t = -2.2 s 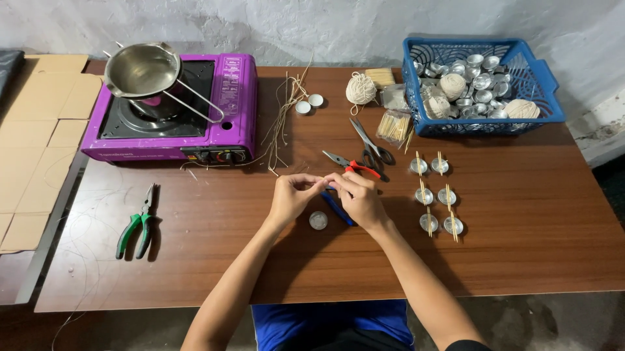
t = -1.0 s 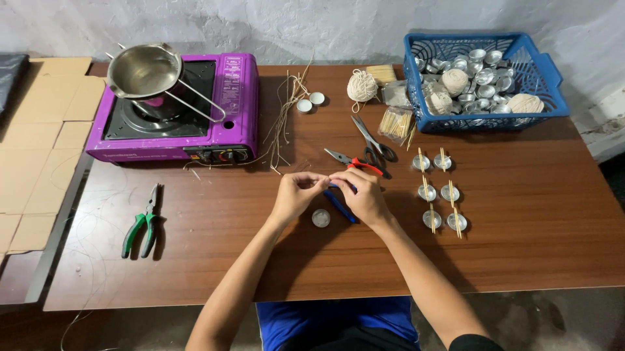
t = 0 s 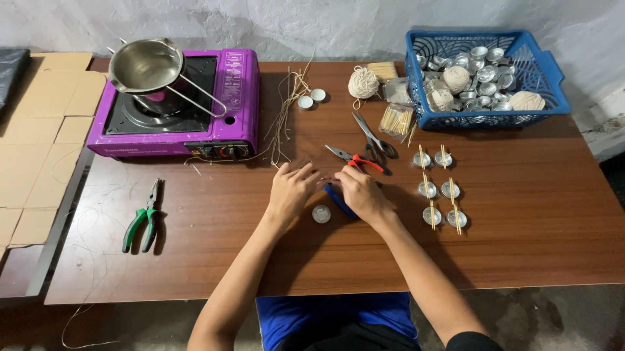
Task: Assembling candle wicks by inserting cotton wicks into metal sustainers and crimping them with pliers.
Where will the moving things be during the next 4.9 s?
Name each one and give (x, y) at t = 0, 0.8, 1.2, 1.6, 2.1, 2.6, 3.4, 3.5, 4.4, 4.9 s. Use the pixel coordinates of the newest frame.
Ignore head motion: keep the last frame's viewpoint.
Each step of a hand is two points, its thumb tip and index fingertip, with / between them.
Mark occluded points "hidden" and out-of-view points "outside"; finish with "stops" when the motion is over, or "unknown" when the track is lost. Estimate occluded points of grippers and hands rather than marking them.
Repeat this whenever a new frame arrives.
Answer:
red-handled pliers: (355, 159) (355, 159) (355, 159) (355, 159) (355, 159) (355, 159) (353, 160) (354, 159) (361, 157) (344, 178)
pair of wooden toothpicks: (331, 178) (325, 175) (328, 172) (328, 171) (326, 174) (330, 171) (312, 165) stops
left hand: (323, 179)/(320, 175) (323, 181)/(324, 175) (327, 180)/(328, 173) (329, 179)/(331, 170) (328, 179)/(325, 174) (329, 173)/(329, 171) (313, 164)/(314, 161) (314, 163)/(316, 159) (318, 164)/(318, 158) (319, 160)/(321, 163)
right hand: (342, 179)/(335, 178) (329, 179)/(327, 174) (334, 174)/(331, 171) (336, 173)/(333, 168) (332, 177)/(329, 173) (332, 173)/(329, 166) (361, 173)/(363, 169) (362, 178)/(367, 172) (365, 164)/(371, 167) (351, 189)/(360, 200)

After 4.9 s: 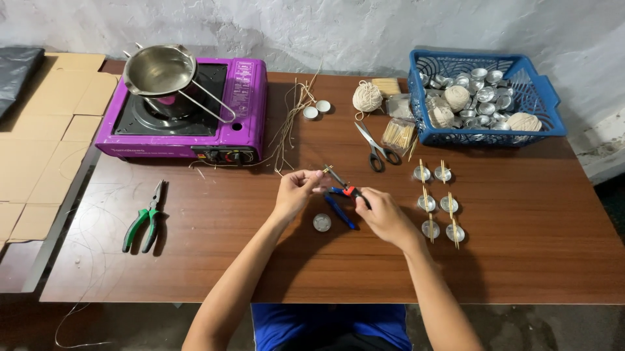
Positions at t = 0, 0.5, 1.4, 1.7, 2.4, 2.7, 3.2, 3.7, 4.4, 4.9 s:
right hand: (354, 200)/(362, 211) (348, 199)/(355, 209) (345, 201)/(347, 207) (347, 198)/(349, 208) (345, 199)/(351, 206) (343, 200)/(351, 206) (343, 202)/(350, 204) (347, 200)/(347, 210) stops

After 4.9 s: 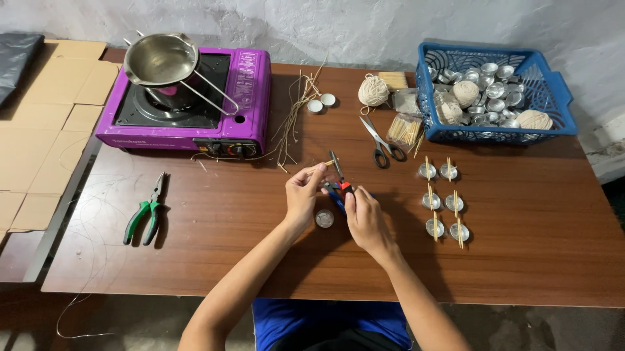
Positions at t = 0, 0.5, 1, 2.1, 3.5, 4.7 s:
red-handled pliers: (345, 184) (344, 183) (343, 183) (343, 185) (357, 159) (352, 157)
right hand: (348, 193)/(348, 203) (347, 194)/(351, 199) (345, 195)/(350, 201) (346, 196)/(351, 203) (356, 167)/(368, 171) (337, 174)/(336, 172)

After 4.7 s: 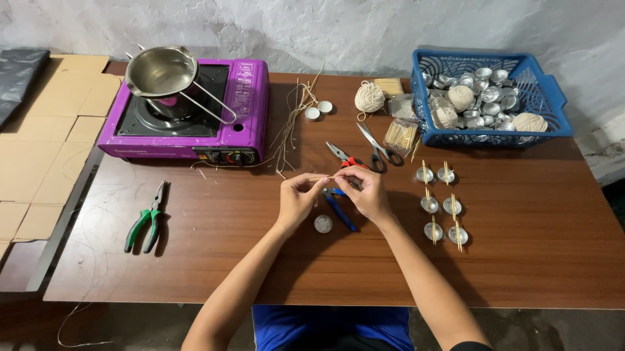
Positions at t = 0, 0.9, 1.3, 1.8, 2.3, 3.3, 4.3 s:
black-handled scissors: (377, 147) (377, 147) (377, 147) (377, 147) (377, 147) (374, 142) (339, 175)
pair of wooden toothpicks: (330, 177) (328, 176) (326, 176) (303, 204) stops
long waxed wick string: hidden hidden hidden hidden (286, 141) (297, 154) (308, 157)
left hand: (330, 180)/(329, 175) (320, 173)/(316, 166) (320, 171)/(315, 167) (301, 198)/(292, 182) (285, 166)/(291, 161) (303, 155)/(308, 154) (323, 161)/(314, 156)
right hand: (334, 178)/(334, 176) (334, 179)/(334, 176) (331, 181)/(332, 178) (351, 178)/(355, 173) (374, 172)/(372, 164) (373, 162)/(379, 150) (333, 183)/(332, 187)

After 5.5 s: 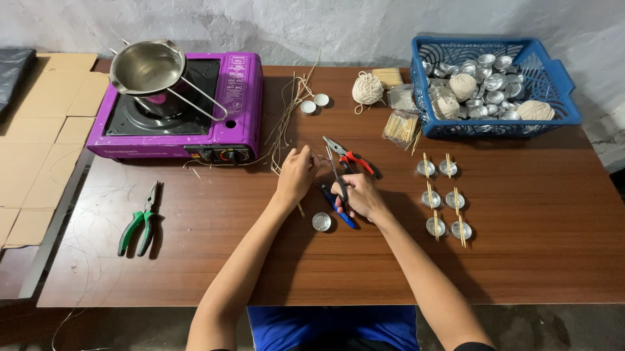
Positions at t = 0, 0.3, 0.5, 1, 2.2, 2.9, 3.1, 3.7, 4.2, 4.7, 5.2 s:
black-handled scissors: (338, 177) (338, 177) (339, 176) (347, 168) (376, 147) stops
pair of wooden toothpicks: (301, 209) (301, 209) (301, 209) (301, 209) (301, 209) (299, 208) (306, 207) (325, 160) (341, 172) (333, 165) (337, 167)
long waxed wick string: (307, 158) (306, 159) (307, 158) (301, 157) (301, 178) (288, 177) stops
short wick piece: hidden hidden hidden (334, 161) (335, 160) (330, 162) (339, 167) (341, 175) (346, 171) stops
left hand: (318, 165)/(315, 162) (319, 166)/(316, 163) (322, 163)/(318, 162) (316, 154)/(316, 148) (305, 178)/(300, 169) (298, 210)/(298, 196) (302, 207)/(303, 197) (327, 161)/(330, 157) (341, 177)/(340, 171) (333, 167)/(335, 164) (337, 165)/(339, 170)
right hand: (330, 187)/(333, 196) (330, 186)/(335, 196) (332, 185)/(336, 196) (340, 181)/(340, 186) (339, 163)/(340, 163) (333, 164)/(339, 166) (337, 170)/(340, 172) (344, 182)/(343, 175) (343, 176)/(343, 170) stops

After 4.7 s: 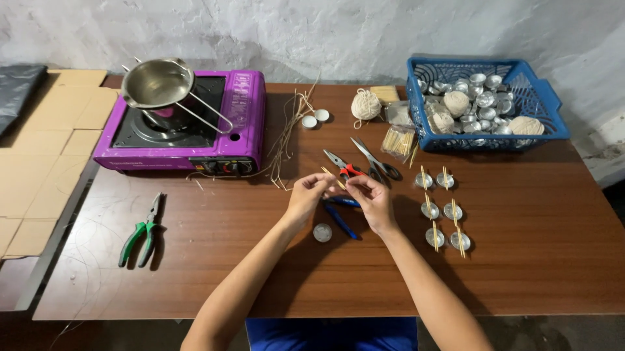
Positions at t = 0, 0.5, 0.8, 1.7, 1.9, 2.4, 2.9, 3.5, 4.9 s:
pair of wooden toothpicks: (333, 177) (337, 180) (341, 180) (344, 183) stops
left hand: (332, 179)/(335, 177) (336, 178)/(338, 182) (338, 179)/(339, 185) (339, 180)/(338, 187) (341, 182)/(339, 184) (342, 183)/(341, 187) (346, 184)/(342, 184) stops

